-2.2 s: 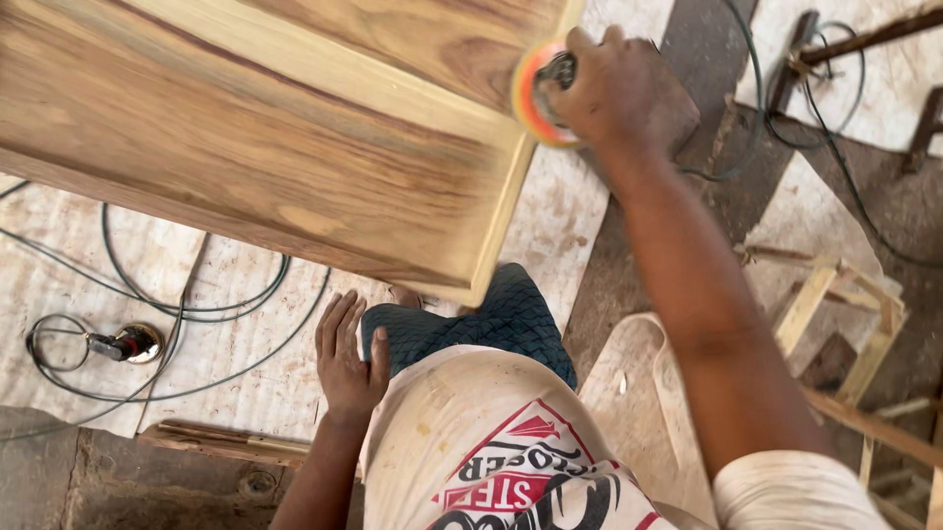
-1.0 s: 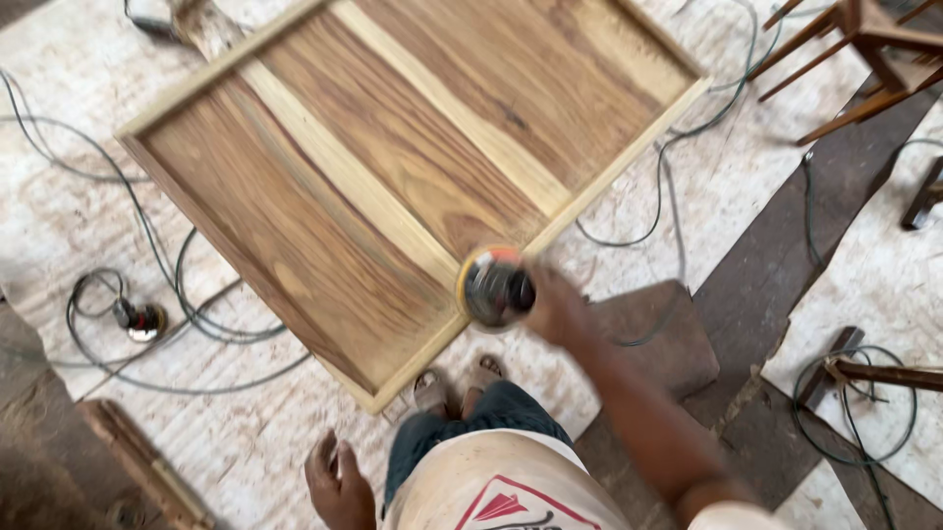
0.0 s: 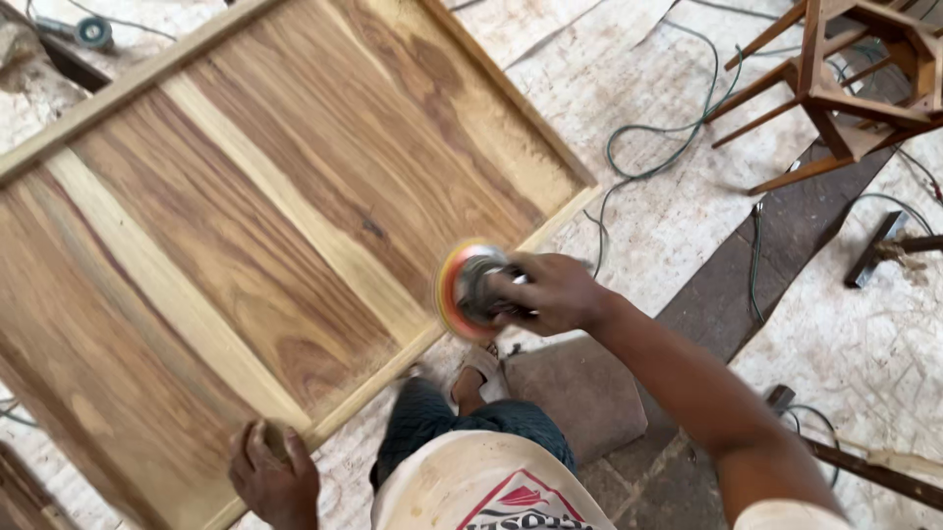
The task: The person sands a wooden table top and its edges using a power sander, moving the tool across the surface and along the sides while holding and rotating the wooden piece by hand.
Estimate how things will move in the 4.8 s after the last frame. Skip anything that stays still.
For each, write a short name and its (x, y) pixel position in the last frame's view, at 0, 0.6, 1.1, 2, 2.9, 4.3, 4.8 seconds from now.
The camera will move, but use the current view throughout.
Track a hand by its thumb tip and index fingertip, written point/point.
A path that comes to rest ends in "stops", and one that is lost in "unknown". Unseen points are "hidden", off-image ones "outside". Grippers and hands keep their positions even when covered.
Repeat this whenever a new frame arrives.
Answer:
orbital power sander with yellow-orange pad: (483, 290) (480, 235) (554, 206) outside outside (605, 139) (487, 19)
left hand: (288, 432)/(260, 425) (309, 407)/(285, 412) (423, 311)/(389, 319) (361, 246)/(336, 266) (378, 266)/(351, 272) (364, 251)/(327, 264) (365, 259)/(337, 275)
right hand: (502, 320)/(494, 283) (509, 254)/(482, 218) (586, 208)/(551, 181) outside outside (631, 160)/(595, 148) (504, 32)/outside

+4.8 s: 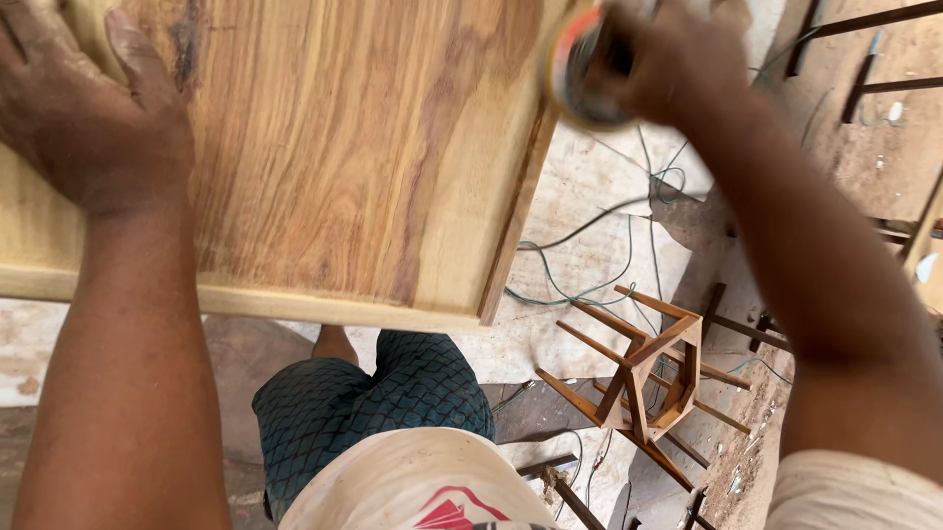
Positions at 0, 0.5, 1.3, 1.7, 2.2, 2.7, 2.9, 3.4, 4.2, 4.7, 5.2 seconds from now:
orbital power sander with yellow-orange pad: (597, 65) outside (585, 300) (589, 295) (590, 266) (595, 147) (558, 143) (533, 255) (554, 315) (585, 267) (618, 208)
left hand: (110, 53)/(11, 4) (102, 89)/(46, 59) (590, 68)/outside (571, 119)/(562, 55) (527, 271)/(503, 225) (352, 250)/(340, 224) (301, 221)/(285, 202) (310, 222)/(295, 200) (311, 219)/(300, 201) (372, 256)/(363, 259) (509, 301)/(484, 276)
right hand: (591, 98)/(611, 17) outside (582, 309)/(608, 289) (586, 303)/(611, 290) (587, 275)/(618, 251) (598, 157)/(629, 99) (553, 150)/(568, 86) (528, 280)/(526, 206) (549, 336)/(547, 275) (591, 295)/(606, 245) (618, 234)/(640, 184)

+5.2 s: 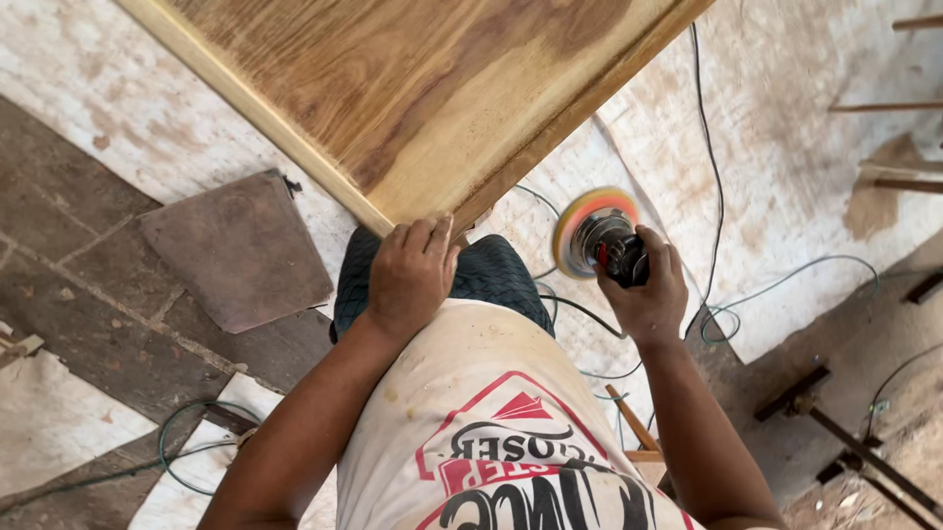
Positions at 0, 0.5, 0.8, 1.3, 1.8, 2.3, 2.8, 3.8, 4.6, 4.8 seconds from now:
orbital power sander with yellow-orange pad: (609, 243) (599, 233) (626, 220) (759, 91) outside (756, 1) (643, 98) (542, 212) (451, 283) (417, 263)
left hand: (459, 253)/(450, 215) (507, 225)/(492, 176) (548, 190)/(537, 137) (658, 90)/(644, 39) (501, 181)/(488, 163) (473, 236)/(461, 213) (449, 263)/(430, 227) (437, 279)/(418, 242) (339, 228)/(358, 209) (288, 170)/(303, 147)
right hand: (598, 270)/(639, 228) (591, 263)/(637, 215) (613, 253)/(665, 205) (749, 133)/(812, 56) outside (751, 3)/outside (637, 102)/(651, 37) (556, 254)/(563, 178) (442, 311)/(499, 262) (405, 293)/(467, 249)

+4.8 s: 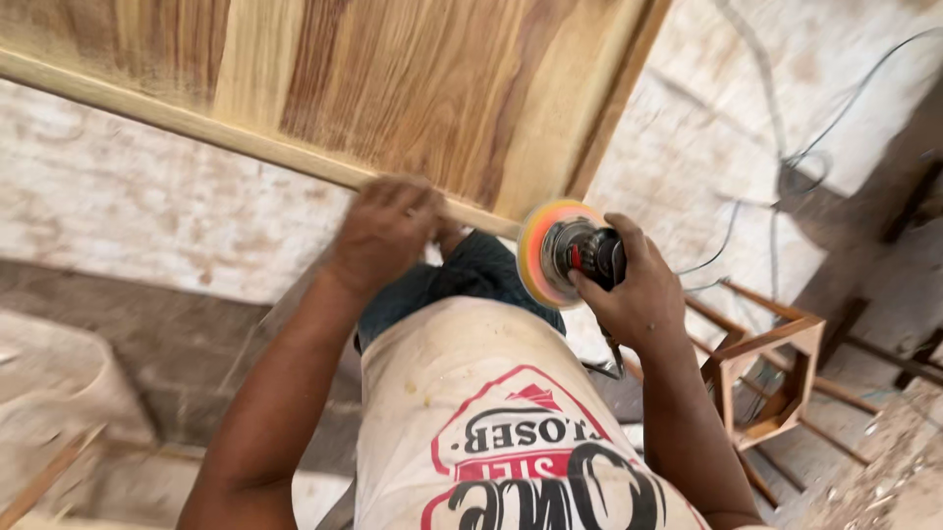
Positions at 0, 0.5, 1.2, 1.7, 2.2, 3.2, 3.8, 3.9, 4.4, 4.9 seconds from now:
orbital power sander with yellow-orange pad: (575, 253) (511, 259) (444, 234) (316, 194) (27, 109) outside outside outside outside outside
left hand: (438, 233)/(440, 209) (165, 149)/(128, 97) (73, 114)/(34, 72) outside outside outside outside outside outside outside
right hand: (577, 282)/(613, 221) (504, 268)/(552, 230) (438, 244)/(493, 222) (300, 206)/(371, 182) outside/(112, 100) outside outside outside outside outside

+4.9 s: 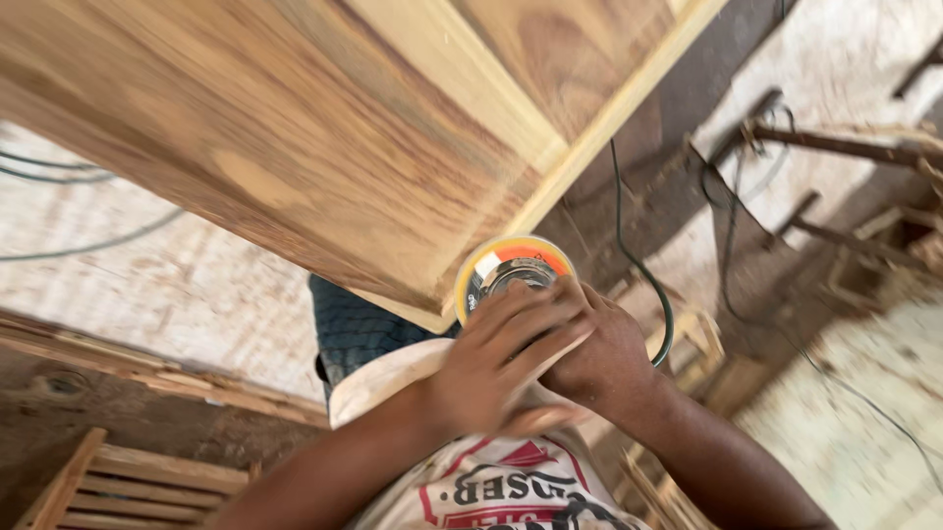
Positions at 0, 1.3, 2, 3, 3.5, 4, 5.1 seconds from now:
orbital power sander with yellow-orange pad: (519, 291) (602, 188) (519, 244) (771, 36) outside outside (765, 140)
left hand: (570, 391)/(562, 318) (677, 180)/(672, 158) (559, 246)/(565, 222) outside outside outside outside
right hand: (539, 340)/(538, 294) (644, 229)/(657, 199) (552, 283)/(561, 266) (755, 97)/(745, 58) outside outside (755, 147)/(789, 141)

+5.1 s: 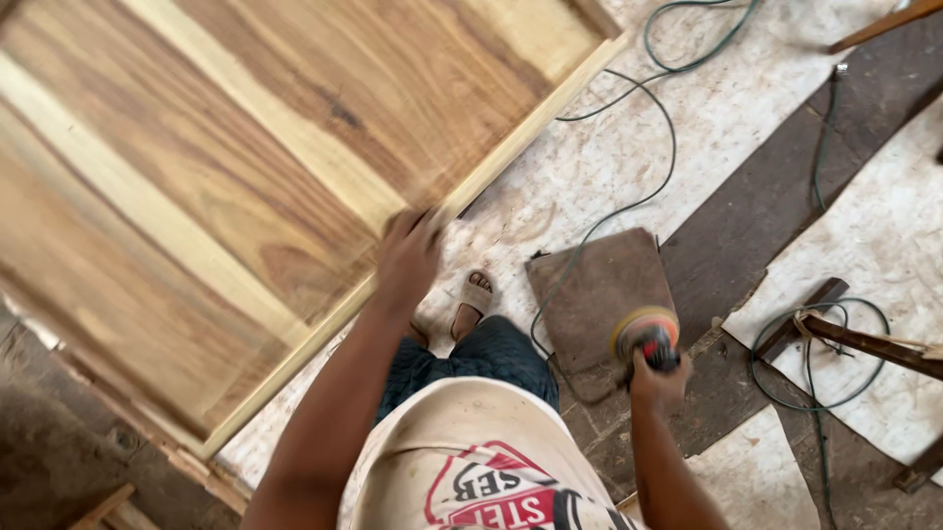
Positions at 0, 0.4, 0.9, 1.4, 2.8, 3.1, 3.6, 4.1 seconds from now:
orbital power sander with yellow-orange pad: (650, 342) (596, 212) (501, 265) (276, 400) outside (270, 492) (307, 362) (455, 197)
left hand: (445, 231)/(442, 211) (289, 383)/(275, 373) (231, 444)/(212, 432) (181, 425)/(161, 391) (224, 400)/(235, 373) (242, 388)/(258, 371) (322, 271)/(339, 227) (337, 278)/(350, 241)
right hand: (636, 348)/(681, 348) (588, 230)/(629, 204) (507, 284)/(525, 253) (281, 418)/(286, 394) outside (256, 502)/(299, 487) (306, 369)/(333, 356) (463, 201)/(478, 201)

